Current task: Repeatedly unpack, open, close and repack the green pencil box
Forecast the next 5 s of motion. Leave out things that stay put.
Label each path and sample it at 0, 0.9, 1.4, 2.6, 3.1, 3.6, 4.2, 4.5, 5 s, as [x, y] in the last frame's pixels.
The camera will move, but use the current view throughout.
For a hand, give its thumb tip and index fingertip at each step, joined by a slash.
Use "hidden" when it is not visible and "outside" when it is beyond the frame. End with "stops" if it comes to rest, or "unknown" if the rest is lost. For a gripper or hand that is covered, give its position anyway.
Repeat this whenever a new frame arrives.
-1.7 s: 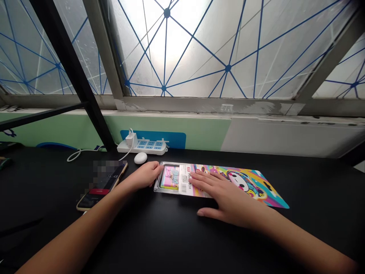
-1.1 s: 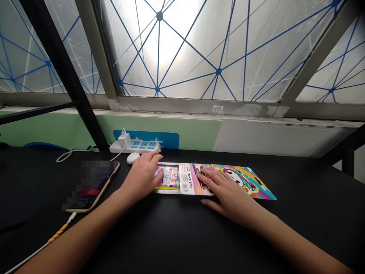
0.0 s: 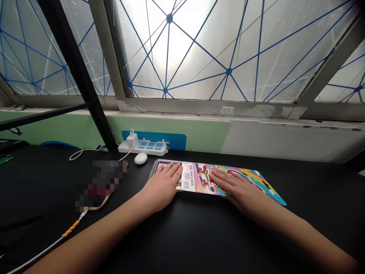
colorful printed backing card: [229, 182] [233, 173] [234, 176] [193, 212] [192, 207] [191, 205] [190, 196] stops
left hand: [178, 186]/[184, 170] [169, 181]/[172, 165] [176, 182]/[177, 166] [180, 179]/[178, 164] [179, 177]/[180, 165] [180, 184]/[181, 166] [184, 184]/[183, 166] [177, 175]/[180, 166] [179, 203]/[185, 167]
right hand: [224, 192]/[208, 176] [248, 183]/[221, 171] [228, 182]/[208, 169] [171, 235]/[163, 207] [173, 212]/[168, 212] [163, 227]/[160, 201] [169, 214]/[168, 214] [193, 173]/[191, 175] [204, 181]/[205, 169]

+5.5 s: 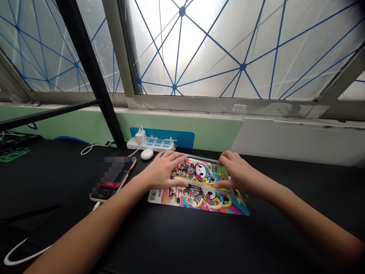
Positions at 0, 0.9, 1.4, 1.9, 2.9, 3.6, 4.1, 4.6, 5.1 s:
green cartoon pencil box: [199, 173] [194, 164] [203, 213] [202, 201] [214, 202] [208, 201] [203, 198] stops
left hand: [188, 185]/[189, 158] [183, 169]/[182, 159] [174, 219]/[183, 201] [174, 212]/[173, 181] [176, 205]/[171, 189] [177, 196]/[165, 198] [175, 216]/[171, 183] [177, 217]/[171, 185] [180, 220]/[171, 192]
right hand: [213, 183]/[218, 169] [220, 170]/[213, 159] [254, 238]/[234, 221] [231, 223]/[224, 198] [263, 211]/[240, 189] [234, 192]/[233, 192] [213, 193]/[205, 186] [204, 184]/[204, 186] [207, 178]/[206, 181]

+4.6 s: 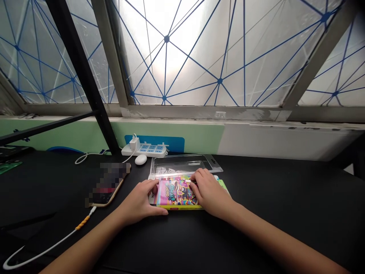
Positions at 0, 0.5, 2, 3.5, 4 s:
green cartoon pencil box: [189, 193] [192, 194] [195, 192] [182, 160] [180, 164]
left hand: [167, 213]/[162, 185] [170, 214]/[163, 191] [156, 193]/[161, 176] [166, 172]/[163, 160] [160, 169]/[163, 159]
right hand: [191, 182]/[191, 184] [193, 175]/[193, 178] [227, 202]/[215, 173] [202, 166]/[201, 154] [183, 211]/[173, 187]

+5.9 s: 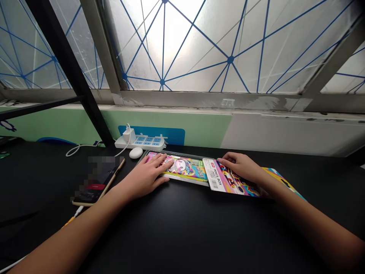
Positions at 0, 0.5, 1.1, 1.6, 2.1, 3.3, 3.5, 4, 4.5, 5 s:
green cartoon pencil box: [177, 167] [177, 167] [192, 173] [189, 174] [180, 174] hidden hidden hidden hidden [193, 164]
colorful printed backing card: [251, 180] [253, 179] [246, 185] [246, 186] [240, 185] [201, 182] [198, 183] [199, 183] [197, 178] [196, 171]
clear plastic blister tray: [181, 168] [181, 168] [196, 175] [193, 176] [183, 176] hidden hidden hidden hidden [193, 163]
left hand: [167, 177]/[173, 161] [164, 172]/[175, 163] [171, 181]/[184, 172] [151, 155]/[162, 146] [139, 152]/[156, 145] [158, 162]/[150, 150] [159, 161]/[150, 150] [159, 162]/[156, 153] [157, 152]/[151, 143] [149, 149]/[148, 145]
right hand: [217, 160]/[222, 166] [223, 162]/[235, 168] [215, 163]/[222, 170] [219, 171]/[224, 173] [213, 176]/[210, 164] [218, 170]/[218, 167] [214, 168]/[216, 170] [216, 169]/[219, 172] [220, 167]/[225, 164] [227, 171]/[239, 174]

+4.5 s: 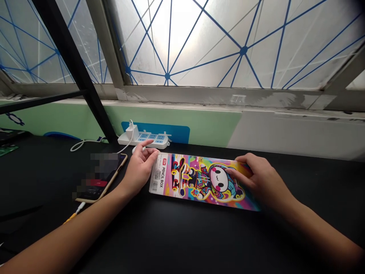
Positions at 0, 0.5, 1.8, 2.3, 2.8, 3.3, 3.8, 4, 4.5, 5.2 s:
green cartoon pencil box: hidden [201, 169] [202, 178] [202, 175] [205, 178] [206, 178] [206, 177] [206, 177] [205, 177] hidden
colorful printed backing card: [202, 180] [202, 172] [202, 186] [202, 175] [203, 172] [204, 172] [204, 171] [203, 172] [202, 171] [198, 173]
clear plastic blister tray: hidden [201, 167] [202, 180] [203, 175] [206, 177] [206, 177] [206, 176] [206, 176] [206, 176] hidden
left hand: [160, 151]/[154, 141] [152, 147]/[152, 143] [174, 189]/[177, 162] [173, 182]/[186, 165] [181, 190]/[198, 186] [178, 186]/[198, 187] [177, 185]/[198, 186] [177, 185]/[197, 187] [178, 188]/[191, 183] [180, 190]/[182, 183]
right hand: [228, 169]/[234, 166] [236, 173]/[250, 178] [225, 194]/[220, 167] [225, 186]/[228, 163] [227, 190]/[230, 161] [229, 189]/[231, 161] [228, 189]/[231, 161] [228, 189]/[231, 161] [226, 189]/[231, 160] [221, 191]/[213, 182]

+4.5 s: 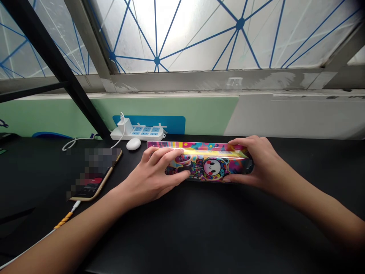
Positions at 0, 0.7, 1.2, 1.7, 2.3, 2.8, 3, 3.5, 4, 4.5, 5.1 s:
colorful printed backing card: [199, 160] [195, 162] [197, 162] [208, 164] [220, 166] [219, 166] [217, 166] [221, 167] [222, 166] stops
left hand: [175, 179]/[187, 172] [177, 180]/[179, 173] [164, 158]/[160, 139] [164, 158]/[162, 146] [177, 161]/[172, 151] [173, 159]/[171, 147] [174, 160]/[172, 148] [168, 160]/[166, 154] [171, 168]/[170, 151] [174, 162]/[170, 154] [175, 161]/[165, 157]
right hand: [224, 175]/[228, 146] [219, 179]/[211, 170] [223, 182]/[212, 171] [216, 186]/[212, 160] [191, 194]/[184, 169] [196, 199]/[186, 169] [196, 200]/[185, 169] [196, 192]/[187, 168] [193, 188]/[186, 168] [196, 187]/[187, 167] [200, 187]/[189, 167]

